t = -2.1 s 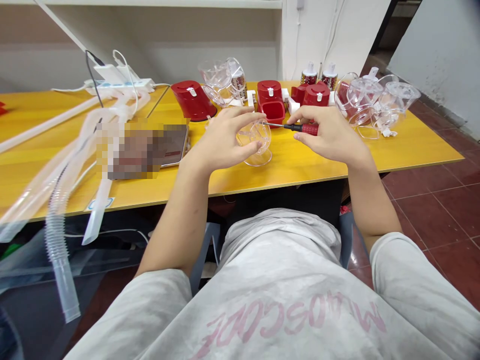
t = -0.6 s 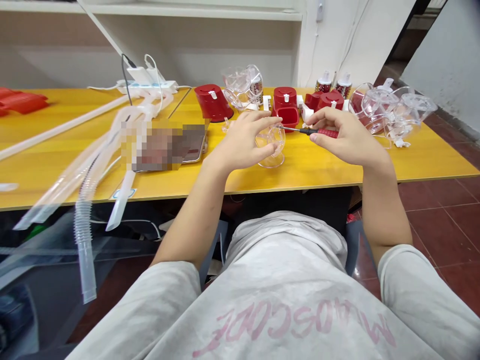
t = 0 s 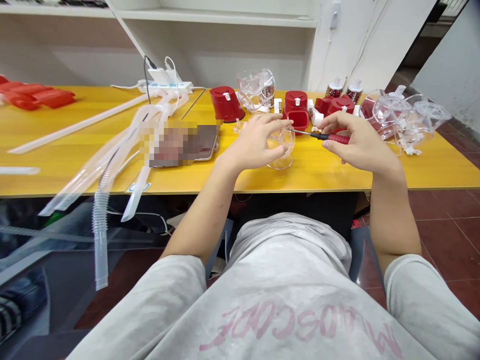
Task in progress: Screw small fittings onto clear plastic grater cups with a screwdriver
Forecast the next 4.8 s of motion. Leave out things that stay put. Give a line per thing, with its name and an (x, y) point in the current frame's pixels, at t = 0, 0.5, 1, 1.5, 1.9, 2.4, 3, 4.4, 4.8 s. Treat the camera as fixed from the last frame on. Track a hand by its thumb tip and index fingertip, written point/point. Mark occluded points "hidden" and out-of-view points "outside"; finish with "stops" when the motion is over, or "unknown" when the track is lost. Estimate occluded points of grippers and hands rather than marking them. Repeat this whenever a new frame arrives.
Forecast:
left hand: (285, 150)/(293, 124) (286, 149)/(293, 124) (287, 150)/(293, 123) (294, 150)/(293, 123) (297, 150)/(294, 123) stops
right hand: (316, 146)/(317, 132) (316, 142)/(318, 133) (316, 133)/(320, 135) (312, 137)/(322, 133) (315, 141)/(320, 132) (311, 137)/(321, 132) (312, 143)/(321, 132) (316, 148)/(323, 135) (311, 144)/(316, 137)

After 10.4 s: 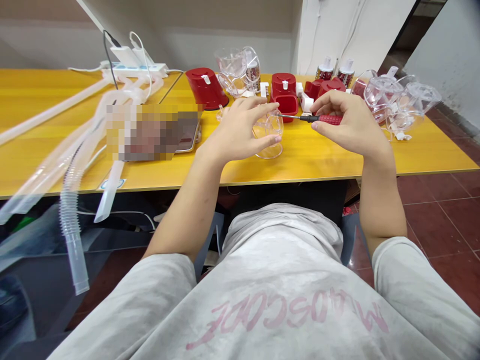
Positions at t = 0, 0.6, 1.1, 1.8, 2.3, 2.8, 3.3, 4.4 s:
red-handled screwdriver: (310, 118) (309, 120) (310, 120) (310, 120) (310, 119) (311, 120) (316, 119) (310, 106)
right hand: (306, 128)/(309, 117) (305, 129)/(306, 118) (308, 134)/(308, 118) (303, 135)/(308, 120) (305, 132)/(307, 120) (305, 134)/(309, 121) (311, 134)/(316, 119) (309, 111)/(303, 104)

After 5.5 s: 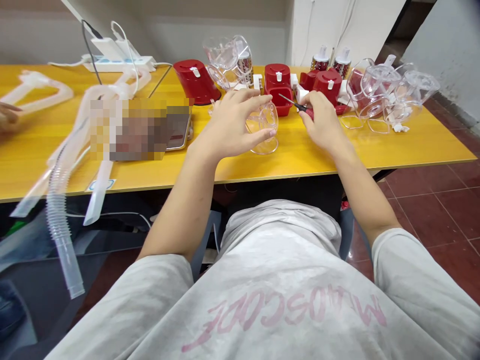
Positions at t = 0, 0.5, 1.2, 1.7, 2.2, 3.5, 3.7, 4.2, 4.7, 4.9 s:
red-handled screwdriver: (301, 107) (307, 94) (307, 123) (305, 133) (304, 135) (302, 129) stops
left hand: (280, 137)/(276, 101) (279, 138)/(276, 102) (280, 151)/(274, 104) (278, 151)/(275, 103) (281, 150)/(274, 102) (280, 150)/(274, 103) (281, 150)/(274, 102) (283, 148)/(272, 101) (280, 149)/(273, 103) (281, 146)/(272, 105)
right hand: (291, 106)/(291, 95) (290, 106)/(293, 93) (301, 121)/(299, 122) (299, 141)/(318, 149) (305, 147)/(303, 146) (302, 128)/(307, 140) (298, 138)/(303, 137) (305, 138)/(303, 134) (302, 132)/(305, 136) (300, 133)/(308, 143)

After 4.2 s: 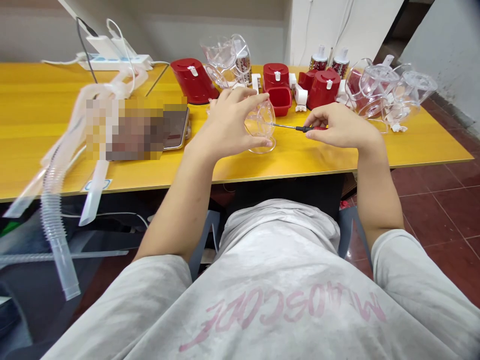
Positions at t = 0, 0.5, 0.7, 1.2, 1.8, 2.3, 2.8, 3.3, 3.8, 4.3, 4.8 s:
red-handled screwdriver: (303, 128) (302, 127) (301, 130) (311, 120) (311, 122) (308, 128) (303, 131) (298, 133) (299, 130) (299, 128) (294, 125)
left hand: (282, 147)/(271, 100) (279, 149)/(272, 102) (280, 145)/(271, 104) (269, 150)/(279, 94) (271, 150)/(275, 98) (274, 147)/(273, 101) (271, 148)/(271, 103) (274, 146)/(268, 99) (274, 146)/(271, 107) (269, 146)/(270, 106) (265, 144)/(265, 106)
right hand: (304, 137)/(302, 133) (301, 132)/(304, 135) (299, 133)/(307, 142) (304, 124)/(304, 114) (299, 126)/(299, 123) (301, 128)/(298, 131) (308, 138)/(293, 132) (299, 136)/(302, 149) (300, 133)/(302, 146) (299, 131)/(296, 138) (296, 131)/(291, 134)

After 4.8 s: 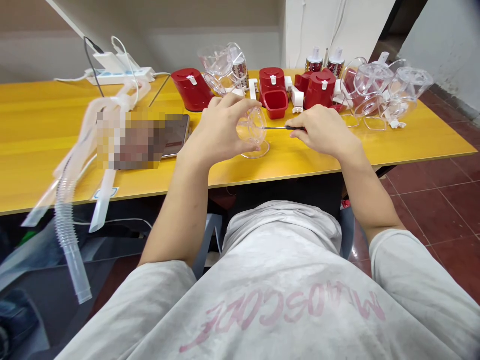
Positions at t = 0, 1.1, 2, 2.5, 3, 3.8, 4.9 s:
red-handled screwdriver: (292, 127) (295, 129) (297, 128) (299, 130) stops
left hand: (264, 148)/(262, 110) (272, 148)/(263, 110) (267, 144)/(265, 106) (268, 147)/(265, 106) (268, 145)/(263, 104) (267, 151)/(266, 105) (272, 152)/(269, 103)
right hand: (293, 133)/(289, 136) (298, 137)/(286, 132) (304, 141)/(295, 130) (306, 143)/(296, 135) (309, 141)/(308, 141) (304, 133)/(312, 126) (315, 121)/(316, 127)

